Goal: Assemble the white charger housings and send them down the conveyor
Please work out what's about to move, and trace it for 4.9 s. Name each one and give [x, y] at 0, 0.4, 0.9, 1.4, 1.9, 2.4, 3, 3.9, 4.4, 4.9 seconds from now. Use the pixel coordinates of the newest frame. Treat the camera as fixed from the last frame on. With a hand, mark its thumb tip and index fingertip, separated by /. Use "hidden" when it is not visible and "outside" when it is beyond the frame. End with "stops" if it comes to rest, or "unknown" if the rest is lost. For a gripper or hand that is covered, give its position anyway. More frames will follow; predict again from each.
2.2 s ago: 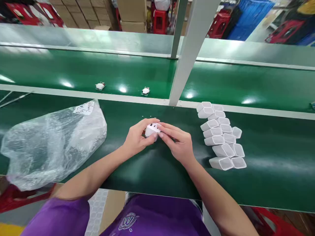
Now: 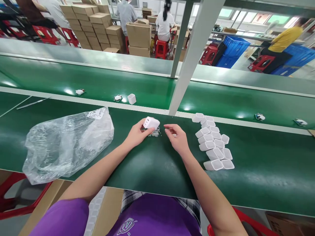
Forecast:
white charger housing: [152, 123] [151, 125] [154, 131] stops
left hand: [155, 128]/[154, 120] [153, 130]/[154, 122] [155, 136]/[159, 131] [153, 133]/[158, 128] [160, 140]/[161, 133] [158, 138]/[155, 132] [159, 140]/[157, 130] [159, 140]/[157, 132] [160, 143]/[156, 134] [158, 140]/[154, 132]
right hand: [165, 129]/[162, 127] [162, 133]/[161, 137] [164, 131]/[161, 133] [165, 130]/[164, 130] [165, 132]/[164, 133] [160, 137]/[159, 139] [163, 134]/[162, 137] [165, 135]/[160, 134] [165, 137]/[159, 135] [161, 139]/[156, 131]

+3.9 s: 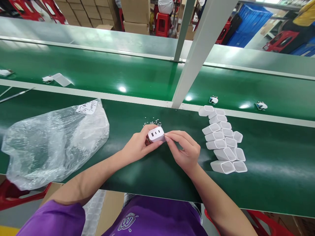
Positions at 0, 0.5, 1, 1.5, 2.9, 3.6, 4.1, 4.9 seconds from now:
white charger housing: [157, 135] [157, 136] [154, 134] [154, 140] [153, 143] [132, 93] [135, 84] [110, 83]
white charger housing: [206, 111] [206, 111] [206, 111] [206, 111] [206, 111] [206, 111] [206, 107] [151, 123]
left hand: [161, 142]/[158, 130] [162, 144]/[156, 133] [160, 141]/[154, 130] [156, 138]/[159, 130] [156, 139]/[156, 138] [138, 98]/[134, 92] [141, 87]/[132, 79] [153, 130]/[152, 119]
right hand: [168, 137]/[163, 136] [168, 139]/[161, 138] [163, 141]/[157, 132] [163, 137]/[157, 130] [160, 141]/[155, 139] [188, 122]/[187, 112] [202, 112]/[194, 109] [165, 130]/[161, 130]

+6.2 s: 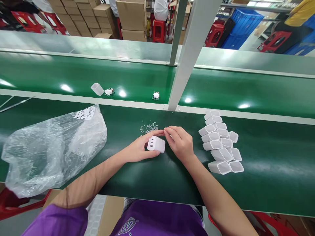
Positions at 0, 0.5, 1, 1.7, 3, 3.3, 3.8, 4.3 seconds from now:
left hand: [159, 151]/[164, 132] [157, 149]/[162, 133] [158, 150]/[158, 136] [159, 146]/[162, 131] [159, 147]/[159, 132] [153, 139]/[160, 128] [157, 138]/[160, 137] [157, 140]/[160, 138]
right hand: [167, 131]/[163, 131] [165, 132]/[163, 134] [162, 136]/[159, 139] [167, 137]/[161, 136] [164, 140]/[157, 139] [163, 136]/[159, 134] [156, 141]/[155, 138] [156, 142]/[155, 141]

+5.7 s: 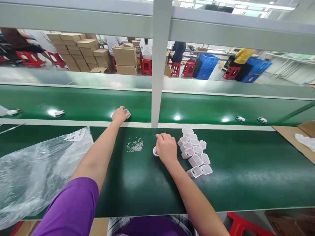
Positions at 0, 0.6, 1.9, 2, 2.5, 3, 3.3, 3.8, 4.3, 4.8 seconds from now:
white charger housing: [127, 113] [71, 116] stops
white charger housing: [183, 141] [174, 140] [128, 141] [128, 141] [129, 142] [129, 142] [131, 144] [136, 153] stops
left hand: [130, 112]/[126, 108] [128, 133]/[127, 126] [131, 142]/[129, 139] [131, 142]/[129, 140] [131, 142]/[129, 140] [131, 143]/[130, 140] [133, 143]/[132, 141] [141, 154]/[141, 149] stops
right hand: [160, 139]/[155, 136] [174, 137]/[165, 130] [144, 145]/[144, 148] [144, 145]/[144, 148] [143, 145]/[143, 148] [143, 144]/[141, 147] [142, 144]/[141, 146] [141, 147]/[138, 149] stops

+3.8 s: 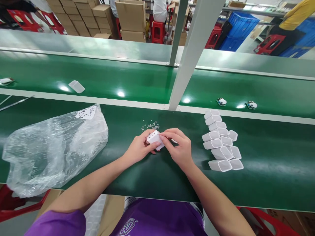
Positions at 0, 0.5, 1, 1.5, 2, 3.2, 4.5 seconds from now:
white charger housing: [155, 140] [156, 139] [156, 139] [154, 138] [155, 140] [149, 145] [150, 145]
left hand: [161, 142]/[159, 135] [159, 142]/[159, 132] [160, 144]/[159, 133] [158, 142]/[157, 132] [154, 138]/[158, 131] [154, 140]/[154, 140] [156, 141]/[155, 139]
right hand: [162, 135]/[159, 136] [164, 135]/[160, 136] [164, 137]/[159, 137] [162, 140]/[155, 134] [162, 137]/[158, 136] [156, 143]/[152, 141] [156, 142]/[153, 141]

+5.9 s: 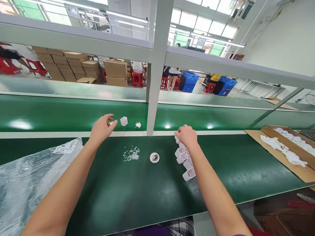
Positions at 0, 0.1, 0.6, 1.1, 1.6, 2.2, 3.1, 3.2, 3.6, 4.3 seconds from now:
white charger housing: [178, 138] [178, 138] [142, 146] [113, 147] [118, 150] [131, 167] [132, 165] [132, 162] [132, 160] [131, 158]
left hand: [117, 121]/[114, 117] [117, 128]/[116, 123] [133, 157]/[135, 149] [117, 143]/[112, 143] [123, 147]/[119, 145] [133, 172]/[140, 158] [133, 173]/[140, 156] [135, 173]/[138, 157] [134, 169]/[138, 155] [133, 162]/[135, 153]
right hand: [176, 132]/[177, 133] [176, 132]/[180, 131] [148, 145]/[149, 146] [143, 156]/[140, 156] [139, 156]/[138, 159] [141, 157]/[137, 158] [142, 157]/[139, 159] [142, 157]/[140, 159] [139, 160]/[139, 163] [138, 160]/[138, 162]

